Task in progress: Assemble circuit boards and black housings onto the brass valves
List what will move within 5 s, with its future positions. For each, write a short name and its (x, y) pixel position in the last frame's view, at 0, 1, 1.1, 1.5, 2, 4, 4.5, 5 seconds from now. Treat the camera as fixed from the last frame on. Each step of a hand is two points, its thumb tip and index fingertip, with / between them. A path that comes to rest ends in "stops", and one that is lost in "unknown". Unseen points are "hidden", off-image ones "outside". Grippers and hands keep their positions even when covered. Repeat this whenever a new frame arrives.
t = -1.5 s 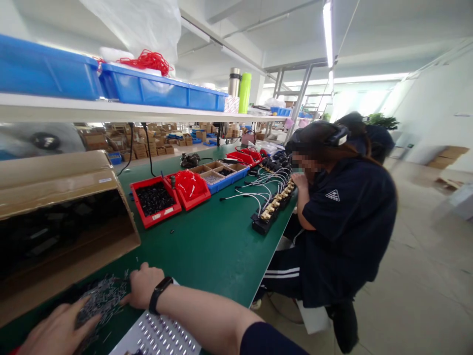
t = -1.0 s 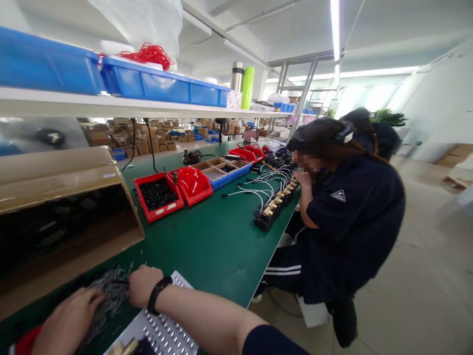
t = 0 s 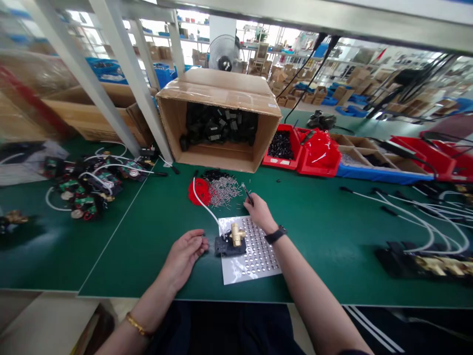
brass valve assembly with white cable: (231, 242) (231, 242) (231, 242) (230, 240) (230, 242) (328, 210) stops
brass valve assembly with white cable: (80, 198) (80, 198) (80, 198) (80, 198) (80, 198) hidden hidden (183, 235)
black tweezers: (249, 197) (251, 258) (253, 257) (245, 250) (242, 255) (342, 245) (301, 249) (212, 225)
left hand: (207, 239)/(203, 234) (203, 248)/(204, 246) (205, 254)/(204, 245) (214, 247)/(210, 249) (222, 251)/(221, 254) unknown
right hand: (247, 203)/(245, 202) (251, 257)/(246, 258) (251, 257)/(246, 258) (239, 258)/(246, 232) (236, 256)/(241, 233) (338, 243)/(334, 233) (288, 253)/(283, 241) (200, 234)/(195, 223)

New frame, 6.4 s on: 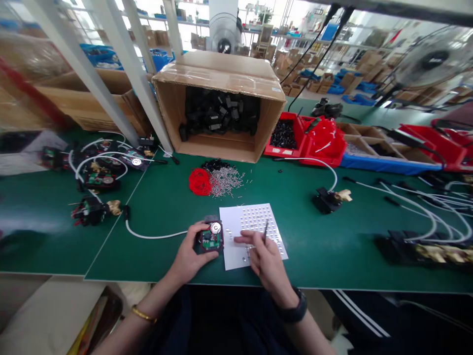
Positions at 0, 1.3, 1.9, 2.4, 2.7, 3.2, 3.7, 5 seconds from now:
brass valve assembly with white cable: (210, 237) (233, 240) (229, 236) (219, 224) (220, 225) (219, 225) (219, 225) hidden
black tweezers: (265, 232) (269, 215) (269, 216) (258, 224) (254, 227) (253, 227) (252, 226) hidden
left hand: (216, 252)/(207, 227) (241, 248)/(245, 217) (237, 250)/(239, 219) (229, 239)/(212, 211) stops
right hand: (255, 230)/(245, 234) (252, 211)/(253, 216) (253, 212)/(254, 215) (252, 220)/(253, 222) (243, 224)/(246, 225) (240, 223)/(243, 224) (239, 223)/(242, 224) (212, 125)/(210, 124)

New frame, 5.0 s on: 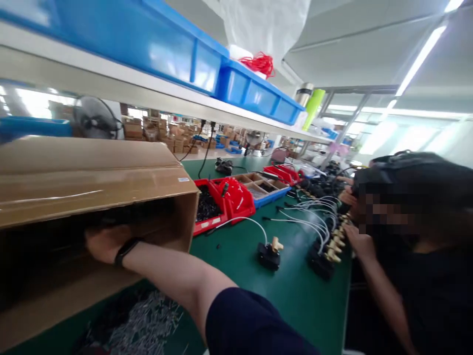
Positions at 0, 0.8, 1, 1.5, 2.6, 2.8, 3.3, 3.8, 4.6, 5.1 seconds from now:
black tweezers: hidden (308, 302) (282, 315) outside outside outside outside (185, 344) outside outside
black plastic housing cover: hidden (302, 334) (294, 336) outside outside hidden outside outside stops
right hand: (93, 248)/(87, 246) (299, 314)/(294, 294) (287, 334)/(281, 300) outside outside outside outside outside outside outside

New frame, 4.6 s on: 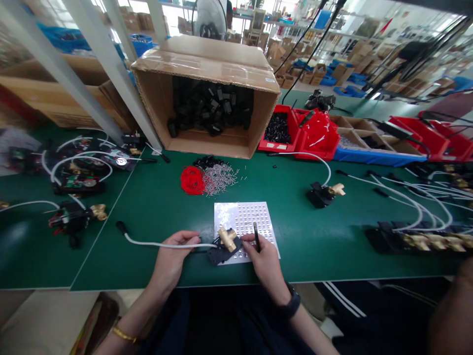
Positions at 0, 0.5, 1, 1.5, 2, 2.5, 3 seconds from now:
black tweezers: (256, 237) (247, 227) (248, 230) (249, 232) (246, 171) (257, 232) (225, 268)
left hand: (201, 240)/(198, 237) (204, 229)/(200, 230) unknown
right hand: (244, 244)/(242, 241) (234, 235)/(232, 234) unknown

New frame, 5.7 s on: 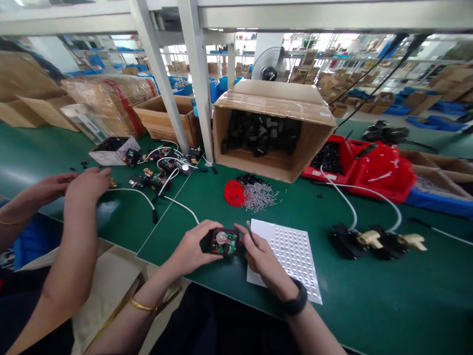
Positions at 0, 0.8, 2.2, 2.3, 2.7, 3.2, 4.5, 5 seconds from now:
brass valve assembly with white cable: (223, 242) (249, 247) (266, 261) (266, 259) (257, 242) (258, 242) (259, 241) (257, 236)
black tweezers: hidden (265, 257) (306, 248) (305, 247) (316, 253) (301, 254) (299, 248) (274, 165)
left hand: (221, 254)/(220, 226) (253, 262)/(250, 234) (274, 271)/(277, 240) (272, 274)/(275, 240) (265, 259)/(255, 227) (263, 258)/(256, 232) (262, 256)/(256, 235) (256, 247)/(259, 233)

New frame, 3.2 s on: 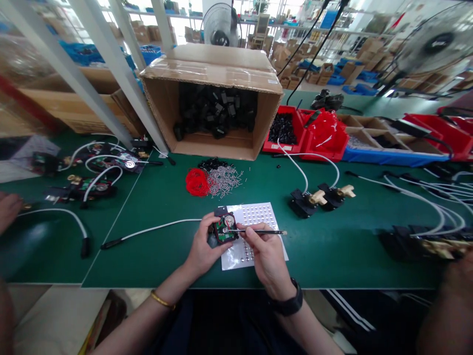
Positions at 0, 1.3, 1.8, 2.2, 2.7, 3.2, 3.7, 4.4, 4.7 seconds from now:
brass valve assembly with white cable: (225, 228) (225, 227) (224, 223) (225, 225) (227, 227) (231, 236) (239, 243) (228, 231) (229, 228)
black tweezers: (260, 232) (259, 226) (230, 145) (217, 131) (300, 233) hidden hidden (251, 233) (252, 211)
black plastic housing cover: hidden hidden hidden hidden (277, 234) (278, 233) (242, 242) (230, 234) (230, 233)
left hand: (230, 243)/(219, 220) (228, 242)/(218, 224) (222, 234)/(221, 220) unknown
right hand: (248, 228)/(252, 229) (240, 223)/(244, 225) (232, 148)/(226, 147) (219, 137)/(219, 138) (282, 240)/(289, 225) (283, 222)/(267, 217) (247, 246)/(243, 223) (229, 245)/(232, 229) (234, 241)/(232, 224)

